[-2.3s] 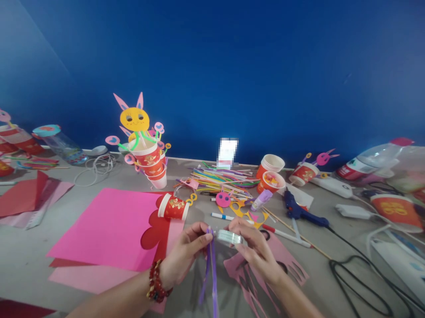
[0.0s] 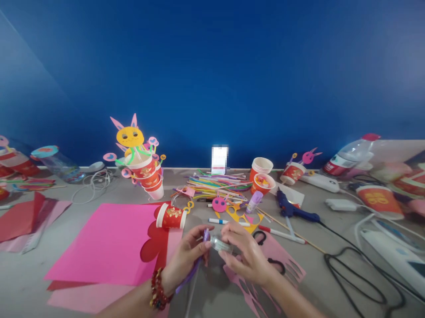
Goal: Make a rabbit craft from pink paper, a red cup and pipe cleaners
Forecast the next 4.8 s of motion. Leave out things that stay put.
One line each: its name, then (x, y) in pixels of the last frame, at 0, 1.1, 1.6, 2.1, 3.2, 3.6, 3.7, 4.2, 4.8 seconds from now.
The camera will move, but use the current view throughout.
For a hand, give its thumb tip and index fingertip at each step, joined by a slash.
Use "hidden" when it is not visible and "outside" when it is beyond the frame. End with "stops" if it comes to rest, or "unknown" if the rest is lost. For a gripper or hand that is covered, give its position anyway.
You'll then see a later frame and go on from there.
purple pipe cleaner bundle with white straw: (198, 259) (208, 244) (206, 247) (204, 251) (206, 262) (206, 263) (206, 261) (207, 262) (211, 264)
black-handled scissors: (266, 254) (266, 254) (266, 254) (266, 254) (266, 254) (266, 254) (266, 254) (261, 253) (273, 262)
left hand: (210, 237)/(213, 228) (209, 239)/(213, 231) (208, 237)/(212, 233) (205, 237)/(210, 231) (212, 240)/(210, 238) stops
right hand: (223, 249)/(227, 251) (217, 253)/(225, 255) (218, 252)/(223, 254) (220, 250)/(227, 254) (221, 248)/(226, 251) (222, 247)/(225, 250) (221, 248)/(224, 250) (270, 238)/(260, 234) (289, 269)/(276, 264)

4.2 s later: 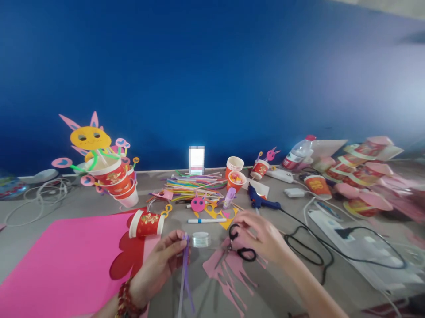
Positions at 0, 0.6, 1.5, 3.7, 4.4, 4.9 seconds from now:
purple pipe cleaner bundle with white straw: (185, 265) (189, 266) (194, 265) (190, 267) (199, 266) (212, 280)
clear tape roll: (200, 239) (203, 237) (203, 236) (199, 233) (206, 239) (209, 237)
black-handled scissors: (234, 246) (245, 251) hidden hidden (221, 238) (221, 243)
left hand: (187, 241)/(184, 241) (188, 242)/(185, 242) (187, 242)/(184, 244) (187, 246)/(184, 246) (187, 253)/(187, 256) (195, 277)/(200, 275)
right hand: (241, 230)/(233, 228) (258, 254)/(248, 252) unknown

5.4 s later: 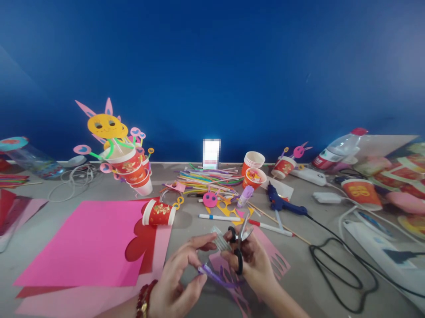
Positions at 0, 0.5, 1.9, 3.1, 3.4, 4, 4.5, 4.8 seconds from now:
purple pipe cleaner bundle with white straw: (219, 280) (226, 293) (232, 305) (226, 282) stops
clear tape roll: (220, 240) (221, 243) (242, 226) hidden hidden hidden (260, 199) (260, 199)
black-handled scissors: (238, 244) (235, 244) (260, 236) (266, 202) (263, 202) (267, 202) (296, 255) (307, 264)
left hand: (199, 274)/(206, 275) (204, 284)/(209, 286) (203, 290)/(205, 299) (205, 263)/(197, 268) stops
right hand: (220, 253)/(228, 239) (217, 258)/(228, 242) (245, 242)/(253, 229) (266, 210)/(266, 202) (264, 208)/(263, 200) (268, 207)/(267, 200) (300, 260)/(297, 251) (314, 272)/(314, 268)

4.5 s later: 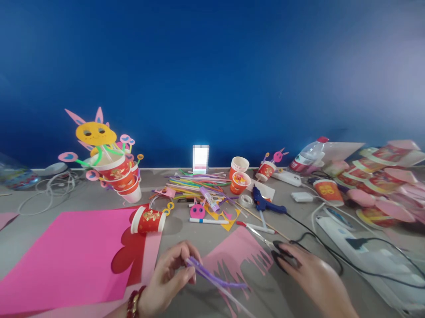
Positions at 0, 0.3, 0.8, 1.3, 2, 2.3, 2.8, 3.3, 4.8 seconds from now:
purple pipe cleaner bundle with white straw: (212, 277) (213, 279) (213, 280) (207, 276) (210, 280) (208, 277) (203, 277) (199, 262) (200, 269)
black-handled scissors: (277, 250) (287, 258) (281, 254) hidden hidden hidden (277, 255) stops
small purple glue bottle: (210, 199) (210, 199) (210, 199) (206, 195) (231, 201) stops
left hand: (193, 265)/(186, 270) (194, 265)/(188, 270) (194, 266)/(187, 270) (192, 267)/(183, 270) (193, 266)/(186, 270) (190, 264)/(187, 265) (189, 254)/(192, 251) (188, 241)/(189, 249) (190, 243)/(192, 245)
right hand: (281, 254)/(279, 247) (293, 265)/(293, 261) (283, 255)/(281, 247) (209, 202)/(216, 203) (229, 206)/(233, 208) (232, 218)/(235, 222) (195, 262)/(192, 278) (190, 251)/(195, 264) (194, 253)/(190, 265)

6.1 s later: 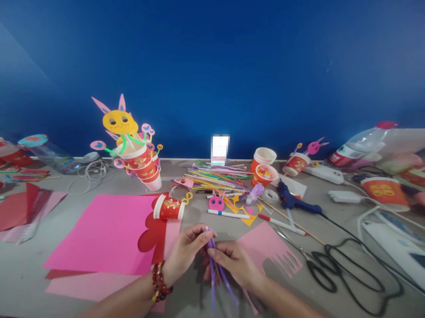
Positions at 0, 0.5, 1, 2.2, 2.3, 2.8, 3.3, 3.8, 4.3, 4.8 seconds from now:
purple pipe cleaner bundle with white straw: (216, 263) (215, 258) (218, 267) (216, 263) (215, 263) (214, 258) (217, 254) (251, 222) (241, 229) (241, 263)
red paper cup with yellow paper arms: (169, 208) (169, 208) (169, 208) (169, 208) (169, 208) (169, 208) (169, 208) (169, 208) (172, 206) (209, 231)
left hand: (213, 232)/(210, 239) (213, 233)/(211, 241) (220, 245)/(212, 251) (212, 232)/(209, 247) (214, 233)/(208, 247) (219, 240)/(212, 245) (227, 255)/(222, 258) (221, 255)/(220, 258) (164, 211)/(162, 215) (191, 240)/(200, 245)
right hand: (210, 248)/(208, 264) (213, 243)/(217, 259) (219, 238)/(219, 240) (215, 233)/(215, 238) (215, 233)/(215, 236) (217, 232)/(214, 231) (218, 238)/(219, 240) (257, 207)/(256, 209) (241, 219)/(240, 221) (242, 250)/(234, 248)

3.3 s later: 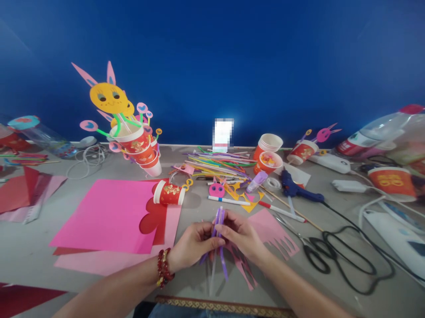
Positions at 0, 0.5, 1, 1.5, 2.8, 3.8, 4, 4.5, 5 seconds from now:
purple pipe cleaner bundle with white straw: (216, 238) (253, 209) (242, 216) (241, 248) (246, 234) (238, 248) (243, 237) (240, 241) (247, 242)
red paper cup with yellow paper arms: (169, 193) (169, 193) (172, 192) (209, 218) (217, 231) (217, 235) stops
left hand: (227, 240)/(221, 242) (220, 239)/(219, 242) (164, 197)/(162, 201) (191, 225)/(200, 230) (214, 254)/(219, 209) (216, 259)/(222, 212) (216, 259)/(222, 216) (220, 259)/(221, 218) (223, 259)/(222, 219)
right hand: (218, 224)/(219, 226) (260, 194)/(258, 197) (243, 206)/(241, 208) (243, 236)/(234, 234) (250, 232)/(249, 229) (234, 240)/(227, 239) (239, 232)/(233, 231) (229, 237)/(223, 232) (228, 235)/(224, 237)

